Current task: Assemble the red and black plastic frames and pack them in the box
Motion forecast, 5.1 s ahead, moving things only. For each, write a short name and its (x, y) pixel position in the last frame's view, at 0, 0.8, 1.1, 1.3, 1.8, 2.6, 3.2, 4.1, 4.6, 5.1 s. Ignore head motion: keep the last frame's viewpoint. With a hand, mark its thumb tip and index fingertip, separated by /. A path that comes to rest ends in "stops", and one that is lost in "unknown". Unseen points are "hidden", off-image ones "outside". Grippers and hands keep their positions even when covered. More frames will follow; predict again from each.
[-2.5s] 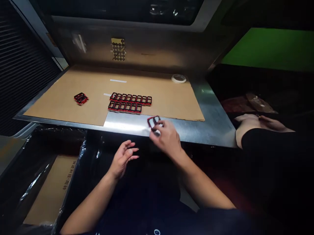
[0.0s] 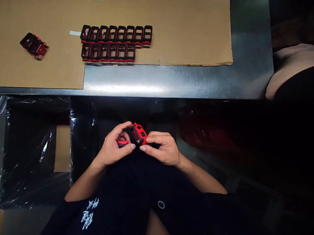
red and black plastic frame: (139, 134) (137, 138) (140, 136) (141, 137) (144, 140) (134, 137) (134, 142) (136, 146) stops
red and black plastic frame: (123, 142) (128, 144) (131, 146) (131, 146) (128, 147) (124, 141) (126, 146) (128, 152) stops
left hand: (134, 144)/(132, 123) (140, 152)/(132, 124) (139, 143)/(136, 126) (138, 143)/(133, 128) (142, 151)/(137, 126) (131, 144)/(136, 127) (140, 151)/(128, 130) (142, 154)/(131, 139) (140, 152)/(130, 139) (139, 153)/(128, 138)
right hand: (141, 147)/(140, 146) (144, 143)/(139, 138) (138, 144)/(137, 132) (141, 144)/(139, 134) (148, 140)/(142, 135) (139, 142)/(133, 141) (140, 141)/(137, 137) (137, 142)/(135, 142) stops

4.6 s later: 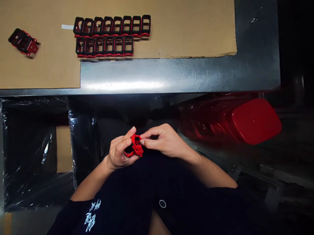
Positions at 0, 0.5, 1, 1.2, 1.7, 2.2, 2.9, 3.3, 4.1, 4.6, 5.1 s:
red and black plastic frame: (137, 145) (136, 145) (135, 144) (133, 142) (131, 140) (31, 135) (88, 131) (69, 139) hidden hidden hidden
red and black plastic frame: (129, 152) (128, 151) (127, 150) (125, 148) (124, 147) (57, 139) (59, 138) (59, 138) (138, 130) (137, 132) (139, 133)
left hand: (143, 151)/(132, 139) (142, 151)/(130, 138) (141, 153)/(128, 136) (140, 152)/(128, 132) (139, 151)/(126, 131) (43, 137)/(30, 130) (88, 130)/(87, 131) (56, 128)/(61, 127) (133, 118)/(141, 119) (138, 144)/(136, 130) (139, 144)/(136, 129)
right hand: (140, 141)/(136, 141) (140, 141)/(135, 141) (140, 141)/(137, 142) (140, 134)/(144, 140) (138, 137)/(144, 143) (132, 132)/(136, 136) (123, 126)/(129, 127) (121, 133)/(126, 131) (138, 141)/(135, 116) (136, 143)/(135, 120) (149, 126)/(143, 134)

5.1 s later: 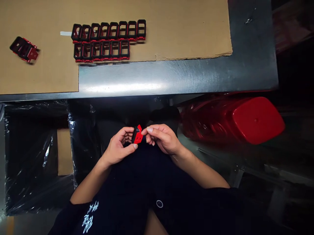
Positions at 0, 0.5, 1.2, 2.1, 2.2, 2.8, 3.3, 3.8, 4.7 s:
red and black plastic frame: (137, 135) (137, 136) (134, 134) (136, 136) (136, 137) (137, 141) (131, 142) (114, 139) (67, 138)
left hand: (138, 145)/(135, 131) (135, 144)/(136, 131) (140, 147)/(129, 122) (141, 146)/(121, 132) (141, 145)/(121, 137) (142, 149)/(120, 136) (134, 149)/(129, 123) (121, 145)/(88, 128) (66, 131)/(69, 131)
right hand: (146, 128)/(142, 135) (141, 138)/(141, 141) (136, 145)/(135, 147) (133, 145)/(133, 131) (131, 146)/(133, 133) (141, 138)/(134, 132) (126, 136)/(131, 138) (118, 131)/(114, 133) (122, 129)/(126, 128)

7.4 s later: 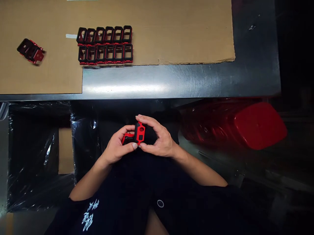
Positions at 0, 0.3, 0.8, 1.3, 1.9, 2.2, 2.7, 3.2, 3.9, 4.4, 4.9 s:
red and black plastic frame: (140, 133) (139, 134) (139, 135) (135, 133) (133, 137) (137, 135) (140, 144) (126, 145) (85, 140) (51, 135) (76, 135)
red and black plastic frame: (128, 138) (127, 139) (126, 140) (117, 137) (124, 143) (123, 145) (122, 150) (104, 153) (84, 157) (55, 147) (76, 144)
left hand: (138, 144)/(138, 129) (139, 144)/(136, 128) (134, 142)/(134, 129) (124, 136)/(124, 131) (139, 149)/(129, 124) (136, 144)/(133, 130) (139, 159)/(128, 131) (128, 150)/(126, 130) (75, 142)/(93, 133) (44, 135)/(56, 130) (67, 123)/(70, 123)
right hand: (139, 143)/(138, 119) (145, 141)/(143, 123) (142, 138)/(142, 141) (136, 147)/(135, 145) (138, 146)/(134, 148) (136, 146)/(135, 133) (145, 139)/(138, 135) (118, 149)/(127, 140) (107, 138)/(110, 138) (115, 132)/(118, 132) (119, 131)/(124, 130)

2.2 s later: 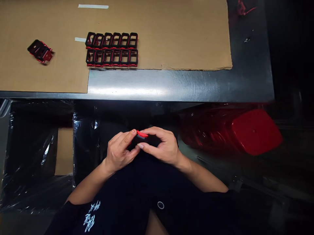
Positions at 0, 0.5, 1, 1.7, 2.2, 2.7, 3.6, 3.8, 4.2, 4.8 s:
red and black plastic frame: (141, 135) (144, 143) (131, 144) (90, 138) (53, 133) (77, 134) hidden hidden hidden hidden
red and black plastic frame: (127, 145) (127, 148) (110, 151) (89, 154) (58, 145) (80, 142) (134, 135) (140, 137) (137, 139) (139, 140)
left hand: (139, 144)/(137, 130) (142, 158)/(133, 130) (131, 150)/(130, 130) (79, 140)/(97, 132) (47, 132)/(59, 128) (69, 122)/(71, 122) (128, 124)/(133, 122) (135, 130)/(139, 123) (134, 137)/(139, 127) (133, 153)/(138, 126)
right hand: (140, 145)/(139, 133) (149, 138)/(141, 135) (122, 147)/(130, 140) (111, 137)/(114, 137) (119, 132)/(121, 132) (122, 131)/(126, 130) (129, 148)/(127, 122) (136, 148)/(134, 124) (135, 150)/(132, 129) (137, 150)/(134, 128)

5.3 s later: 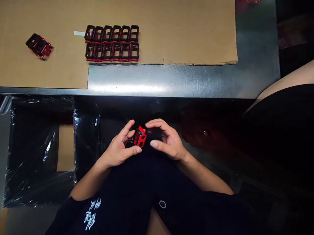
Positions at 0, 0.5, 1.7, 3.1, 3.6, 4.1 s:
red and black plastic frame: (140, 137) (140, 139) (137, 134) (125, 128) (129, 131) (132, 136)
left hand: (140, 149)/(134, 119) (137, 146)/(134, 120) (141, 143)/(134, 117) (134, 131)/(120, 121) (142, 136)/(123, 128) (139, 143)/(134, 143)
right hand: (147, 144)/(145, 128) (146, 144)/(143, 146) (142, 145)/(142, 144) (137, 143)/(127, 130) (132, 144)/(133, 130) (137, 137)/(135, 128)

